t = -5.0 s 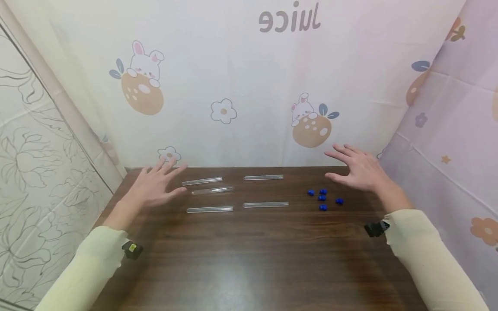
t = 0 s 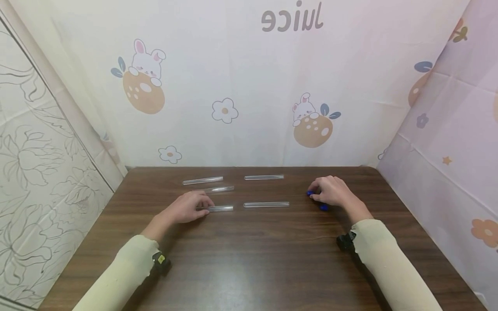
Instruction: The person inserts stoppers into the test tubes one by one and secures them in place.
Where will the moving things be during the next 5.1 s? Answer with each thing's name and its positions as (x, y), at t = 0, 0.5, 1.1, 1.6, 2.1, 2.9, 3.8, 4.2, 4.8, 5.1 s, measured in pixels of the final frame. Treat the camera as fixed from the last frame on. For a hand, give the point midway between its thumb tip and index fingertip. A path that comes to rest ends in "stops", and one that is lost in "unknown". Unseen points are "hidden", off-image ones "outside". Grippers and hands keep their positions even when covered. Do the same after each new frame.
clear test tube: (212, 209) (210, 203) (206, 193) (204, 187) (203, 185) (205, 184) (211, 184) (215, 183) (221, 182) (224, 182)
blue stopper: (310, 193) (311, 189) (312, 181) (312, 176) (311, 174) (311, 173) (305, 176) (301, 177) (296, 178) (291, 179)
left hand: (217, 211) (215, 206) (210, 196) (208, 189) (206, 187) (207, 186) (214, 185) (218, 185) (225, 184) (228, 184)
right hand: (318, 195) (320, 192) (321, 184) (321, 179) (320, 177) (321, 175) (312, 179) (309, 180) (304, 181) (299, 182)

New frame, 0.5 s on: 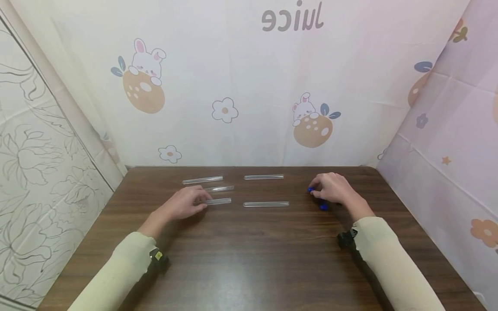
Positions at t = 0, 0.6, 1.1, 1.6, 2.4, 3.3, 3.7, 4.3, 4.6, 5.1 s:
clear test tube: (210, 202) (206, 192) (204, 187) (203, 184) (205, 183) (211, 183) (215, 182) (221, 182) (224, 182) (229, 181)
blue stopper: (311, 189) (312, 181) (312, 176) (311, 174) (311, 173) (304, 176) (301, 177) (296, 178) (291, 179) (286, 180)
left hand: (215, 205) (210, 195) (208, 189) (206, 186) (207, 186) (214, 185) (218, 184) (225, 184) (228, 183) (232, 183)
right hand: (320, 192) (321, 184) (321, 179) (320, 176) (321, 175) (312, 179) (309, 180) (304, 181) (299, 182) (293, 183)

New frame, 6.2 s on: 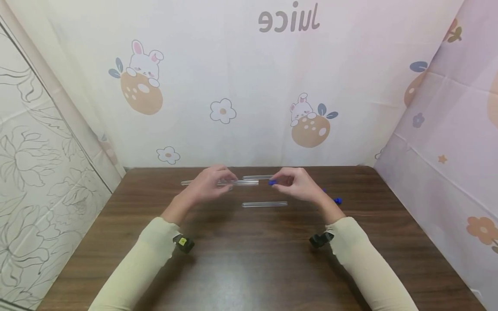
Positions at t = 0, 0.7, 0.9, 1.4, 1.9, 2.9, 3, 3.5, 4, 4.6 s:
left hand: (240, 185) (246, 186) (247, 187) (248, 187) (249, 187) stops

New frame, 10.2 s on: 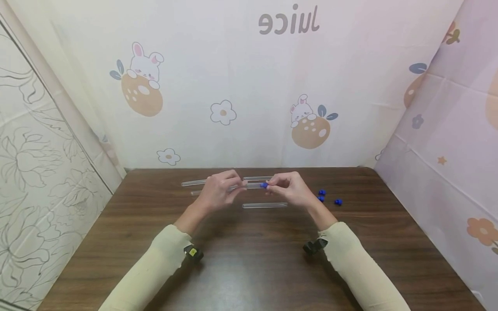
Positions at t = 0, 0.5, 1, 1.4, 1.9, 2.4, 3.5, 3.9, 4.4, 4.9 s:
clear test tube: (243, 187) (242, 186) (243, 186) (242, 186) (243, 186) (242, 188) (242, 187) (236, 186) (225, 187) (215, 187)
blue stopper: (265, 185) (263, 184) (264, 185) (263, 184) (264, 185) (263, 187) (262, 186) (257, 183) (246, 184) (236, 184)
left hand: (253, 189) (253, 187) (253, 189) (253, 188) (253, 188) (254, 190) (252, 189) (246, 187) (234, 188) (224, 187)
right hand: (274, 189) (274, 187) (274, 188) (274, 186) (273, 188) (272, 190) (272, 187) (276, 185) (286, 184) (296, 183)

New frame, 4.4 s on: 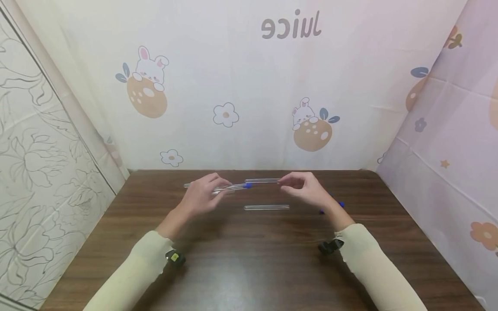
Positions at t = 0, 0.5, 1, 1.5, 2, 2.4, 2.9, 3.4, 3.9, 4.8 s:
clear test tube: (227, 188) (217, 189) (211, 185) (209, 184) (208, 182) (209, 187) (209, 193) (207, 199) (207, 206) (207, 212)
blue stopper: (247, 186) (238, 185) (231, 182) (229, 181) (229, 179) (229, 184) (228, 189) (226, 198) (227, 204) (226, 212)
left hand: (236, 189) (226, 189) (218, 185) (217, 185) (216, 184) (216, 187) (217, 194) (215, 201) (215, 207) (215, 213)
right hand: (288, 186) (297, 185) (307, 180) (314, 178) (318, 173) (320, 175) (324, 180) (329, 186) (332, 191) (334, 195)

